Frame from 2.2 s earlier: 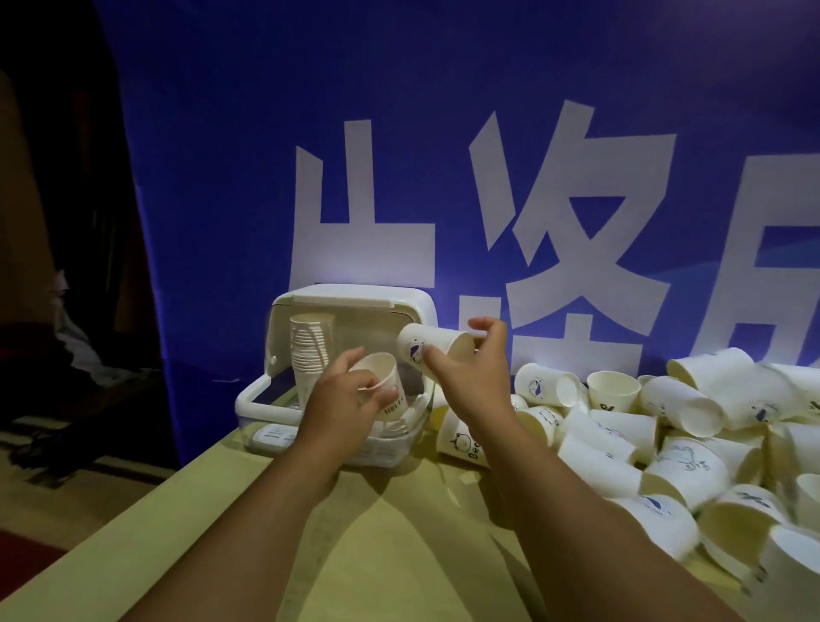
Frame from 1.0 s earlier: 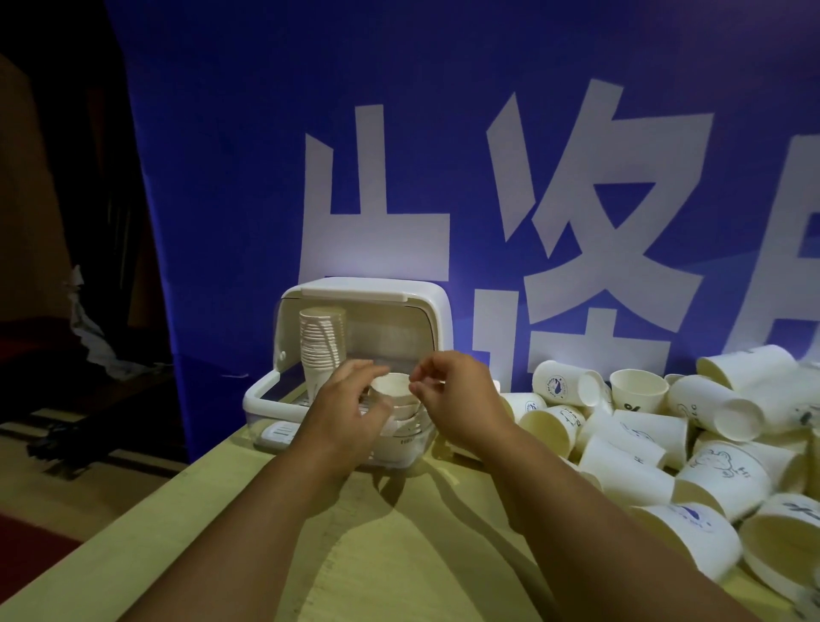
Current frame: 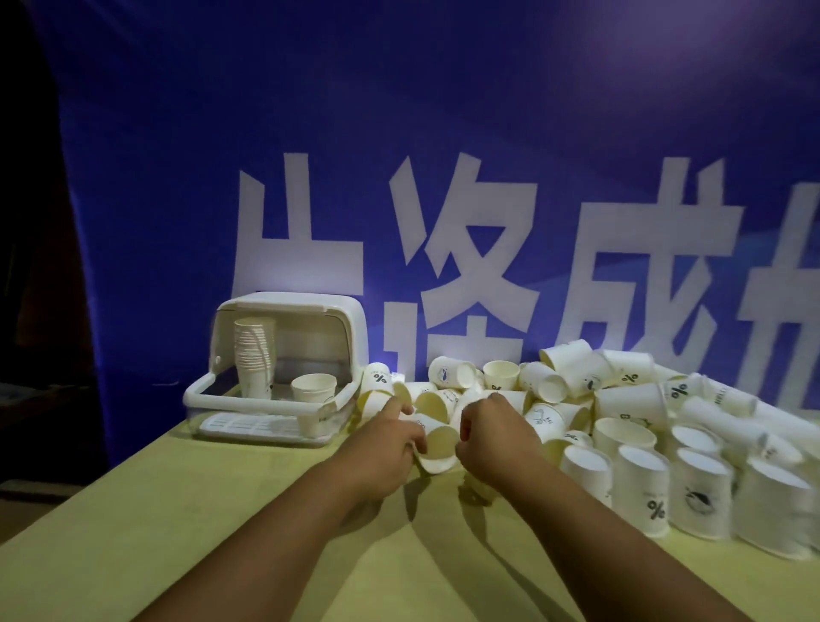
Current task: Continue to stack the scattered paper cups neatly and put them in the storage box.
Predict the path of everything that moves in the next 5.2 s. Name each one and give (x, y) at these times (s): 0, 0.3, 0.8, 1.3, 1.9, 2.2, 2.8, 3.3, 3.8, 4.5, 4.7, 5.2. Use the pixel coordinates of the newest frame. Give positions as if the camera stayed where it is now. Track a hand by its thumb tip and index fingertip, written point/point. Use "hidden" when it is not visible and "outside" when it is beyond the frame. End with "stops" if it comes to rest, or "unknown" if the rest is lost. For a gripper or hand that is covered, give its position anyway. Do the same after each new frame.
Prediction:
white paper cup: (436, 444) (436, 449) (387, 386) (311, 341) (321, 375) hidden hidden hidden hidden hidden hidden hidden
paper cup with blue logo: (482, 485) (489, 473) (452, 409) (376, 339) (341, 342) (322, 357) (321, 372) (321, 372) (321, 372) hidden hidden hidden
paper cup with Deer print: (375, 408) (375, 408) (375, 408) (375, 408) (375, 408) (380, 410) (388, 413) (394, 415) (380, 384) (309, 360) (322, 374) hidden
white paper cup: (478, 428) (478, 428) (478, 428) (478, 428) (478, 428) (478, 428) (478, 428) (473, 434) (459, 406) (367, 330) (345, 331) (324, 357)
left hand: (412, 443)/(429, 447) (410, 469)/(432, 429) (364, 403)/(370, 379) (297, 354)/(303, 354) (326, 383)/(313, 369) (325, 386)/(301, 332) (327, 384)/(324, 363) (391, 431)/(389, 400) (355, 386)/(356, 385) (302, 366)/(302, 372) (326, 376)/(322, 373) (333, 387)/(312, 327)
right hand: (458, 440)/(459, 431) (490, 480)/(495, 460) (471, 433)/(468, 389) (390, 351)/(391, 350) (354, 349)/(352, 345) (338, 370)/(334, 356) (356, 377)/(353, 371) (453, 424)/(455, 394) (447, 389)/(454, 380) (385, 336)/(382, 337) (364, 338)/(359, 337) (340, 373)/(339, 338)

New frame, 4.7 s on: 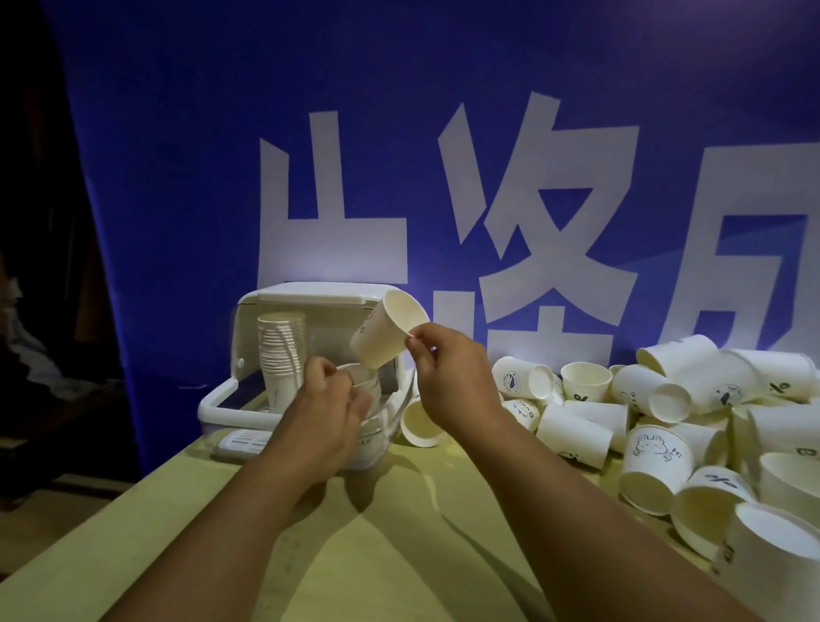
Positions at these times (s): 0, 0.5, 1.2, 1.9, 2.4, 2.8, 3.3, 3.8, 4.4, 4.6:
white paper cup: (388, 328) (361, 363) (354, 383) (354, 383) (354, 383) (354, 383) hidden hidden hidden hidden
paper cup with percent sign: (711, 509) (711, 509) (711, 509) (714, 518) (699, 487) (577, 421) (416, 371) (338, 349) (358, 379) hidden
paper cup with Deer print: (773, 562) (773, 562) (773, 562) outside outside (714, 499) (516, 422) (431, 347) (380, 328) (359, 355)
left hand: (364, 387)/(359, 382) (373, 400)/(345, 324) (431, 416)/(428, 419) (711, 546)/(737, 528) (695, 534)/(705, 461) (596, 481)/(578, 448) (401, 387)/(394, 394) (325, 364)/(321, 367) (373, 388)/(344, 355) (371, 394)/(328, 321)
right hand: (412, 337)/(406, 336) (382, 383)/(379, 337) (457, 409)/(454, 404) (798, 579)/(778, 543) outside (747, 576)/(799, 510) (495, 469)/(547, 376) (449, 358)/(448, 359) (397, 331)/(392, 329) (371, 358)/(369, 356)

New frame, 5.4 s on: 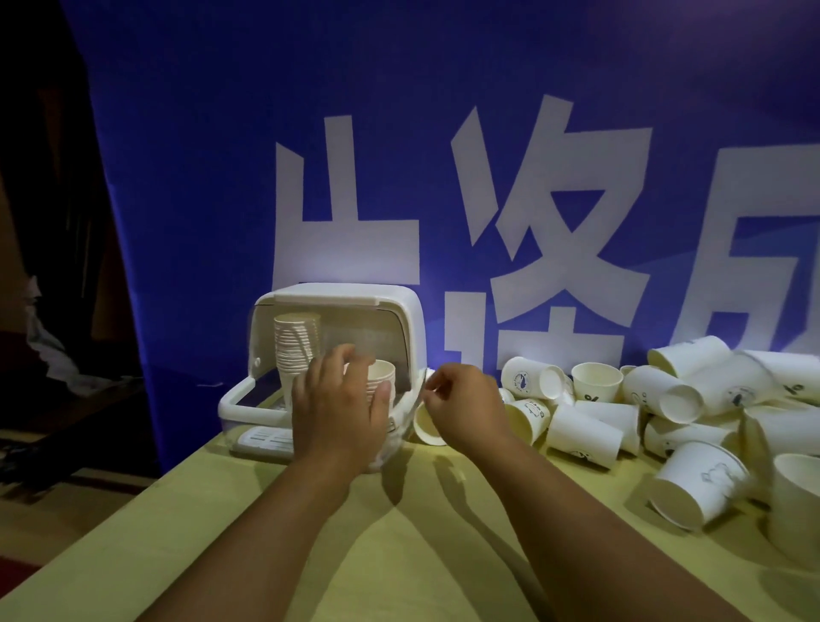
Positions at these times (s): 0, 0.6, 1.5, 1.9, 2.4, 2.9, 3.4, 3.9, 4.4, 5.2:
white paper cup: (428, 426) (444, 395) (401, 338) (346, 329) (369, 380) hidden hidden hidden hidden hidden
white printed paper cup: (527, 421) (511, 422) (479, 360) (420, 314) (379, 332) (371, 364) (366, 362) (366, 362) (366, 362) hidden
paper cup with blue whale print: (487, 406) (487, 406) (487, 406) (487, 406) (487, 406) (487, 406) (487, 406) (480, 403) (486, 379) (347, 329)
paper cup with round whale logo: (584, 437) (584, 437) (584, 437) (584, 437) (584, 437) (584, 437) (584, 437) (584, 437) (522, 389) (409, 300)
left hand: (382, 385)/(369, 362) (461, 420)/(455, 392) (379, 357)/(380, 353) (324, 350)/(325, 348) (376, 379)/(358, 362) (371, 385)/(354, 350) (445, 421)/(451, 425) (473, 433)/(478, 410) (463, 394)/(467, 392) (343, 360)/(348, 355)
right hand: (422, 389)/(421, 380) (524, 437)/(516, 407) (508, 372)/(504, 365) (452, 321)/(443, 318) (401, 333)/(397, 328) (391, 367)/(392, 361) (517, 425)/(505, 408) (547, 443)/(534, 418) (552, 437)/(536, 410) (440, 301)/(436, 300)

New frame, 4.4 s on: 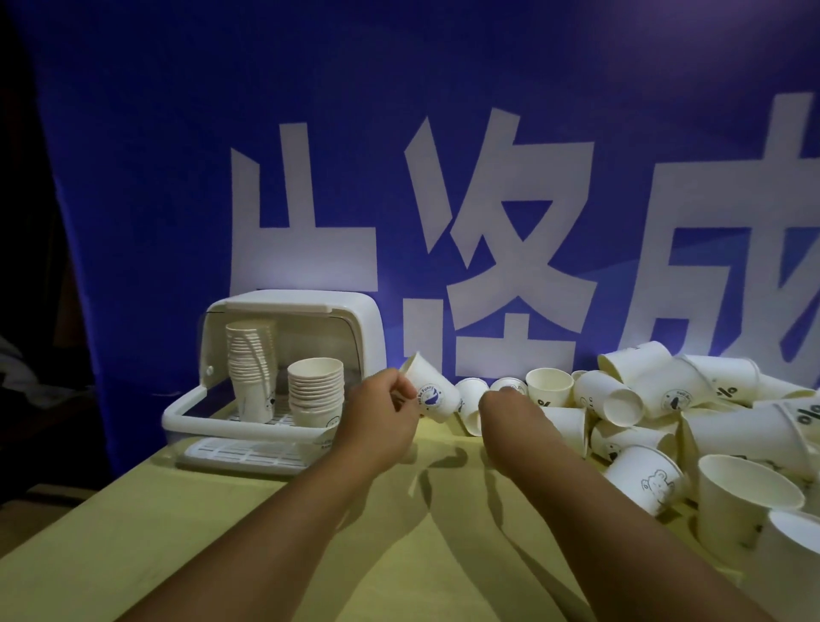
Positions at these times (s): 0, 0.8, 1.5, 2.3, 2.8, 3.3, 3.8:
paper cup with blue whale print: (430, 386) (288, 337) (310, 360) hidden hidden hidden hidden
paper cup with round whale logo: (483, 396) (355, 309) (350, 312) (319, 348) (319, 366) stops
paper cup with cartoon animal: (644, 480) (644, 480) (644, 480) (644, 480) (644, 480) (644, 480) (644, 437)
left hand: (409, 401)/(412, 399) (285, 368)/(288, 363) (327, 374)/(304, 356) (331, 383)/(298, 318) (314, 380)/(302, 349) (409, 423)/(417, 425) (536, 462)/(559, 412)
right hand: (496, 442)/(483, 416) (383, 309)/(378, 308) (372, 316)/(370, 310) (341, 370)/(338, 317) (334, 402)/(330, 357) (490, 415)/(497, 413) (598, 469)/(613, 437)

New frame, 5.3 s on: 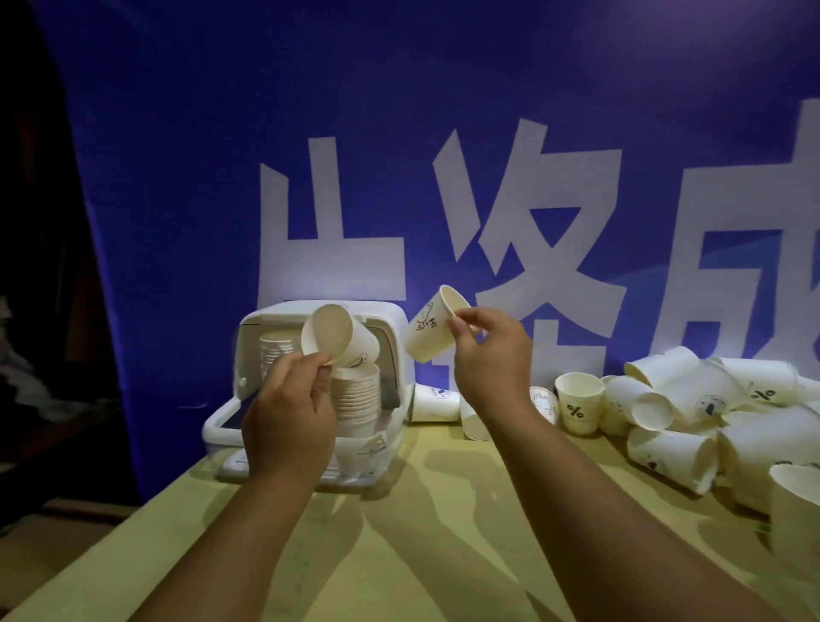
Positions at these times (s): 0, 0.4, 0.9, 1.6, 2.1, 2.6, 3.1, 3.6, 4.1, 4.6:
paper cup with round whale logo: (341, 336) (344, 358) (356, 378) hidden hidden hidden hidden hidden hidden hidden
paper cup with cartoon animal: (436, 323) (419, 327) (377, 336) (352, 364) (352, 364) (352, 364) (352, 364) (352, 364) hidden hidden
paper cup with blue whale print: (436, 404) (436, 404) (436, 404) (436, 404) (436, 404) (455, 402) (455, 391) (421, 328) (344, 347) (370, 368)
white paper cup with blue print: (474, 421) (474, 421) (474, 421) (474, 421) (474, 421) (501, 401) (498, 405) (488, 404) (467, 342) (399, 316)
left hand: (322, 367)/(323, 360) (320, 373)/(323, 370) (377, 403)/(323, 331) (362, 399)/(332, 343) (435, 442)/(430, 403) (442, 426)/(424, 393) (449, 414)/(452, 388) (415, 386)/(416, 349) (359, 376)/(347, 350) (383, 393)/(361, 359)
right hand: (456, 317)/(456, 309) (437, 317)/(438, 310) (392, 337)/(389, 328) (387, 385)/(383, 354) (486, 449)/(465, 399) (500, 426)/(503, 407) (499, 424)/(503, 405) (472, 428)/(503, 367) (450, 345)/(484, 324) (417, 325)/(412, 317)

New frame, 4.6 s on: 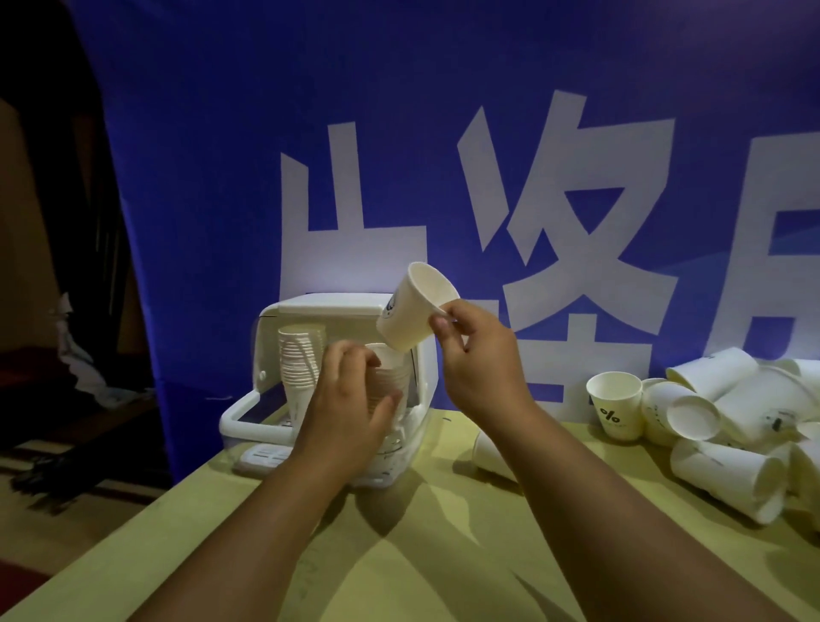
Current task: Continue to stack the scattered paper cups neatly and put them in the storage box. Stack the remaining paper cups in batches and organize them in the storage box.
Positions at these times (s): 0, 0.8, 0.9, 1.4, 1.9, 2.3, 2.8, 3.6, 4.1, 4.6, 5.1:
white paper cup with blue print: (416, 307) (357, 353) (352, 351) (344, 335) (345, 333) (345, 333) hidden hidden hidden hidden hidden
paper cup with cartoon animal: (491, 455) (491, 455) (491, 455) (491, 455) (491, 455) (491, 455) (580, 433) (623, 426) (468, 381) (349, 397) (354, 422)
paper cup with HELLO smiley: (680, 410) (680, 410) (680, 410) (680, 410) (680, 410) (680, 410) (679, 409) (684, 380) (619, 390) (449, 362) (432, 392)
stack of nested paper cups: (389, 391) (357, 385) (351, 380) (345, 372) (350, 365) stops
left hand: (400, 389)/(377, 353) (366, 404)/(331, 331) (356, 402)/(328, 336) (325, 388)/(330, 354) (357, 389)/(360, 395) (498, 455)/(497, 429) (530, 432)/(536, 413) (566, 444)/(571, 423) (419, 403)/(425, 386) (352, 409)/(352, 408) (361, 415)/(358, 421)
right hand: (436, 316)/(431, 308) (379, 401)/(369, 365) (366, 396)/(360, 366) (344, 382)/(352, 353) (408, 386)/(398, 379) (588, 455)/(587, 423) (649, 474)/(652, 393) (682, 418)/(695, 401) (610, 427)/(670, 374) (445, 399)/(467, 351) (410, 419)/(454, 364)

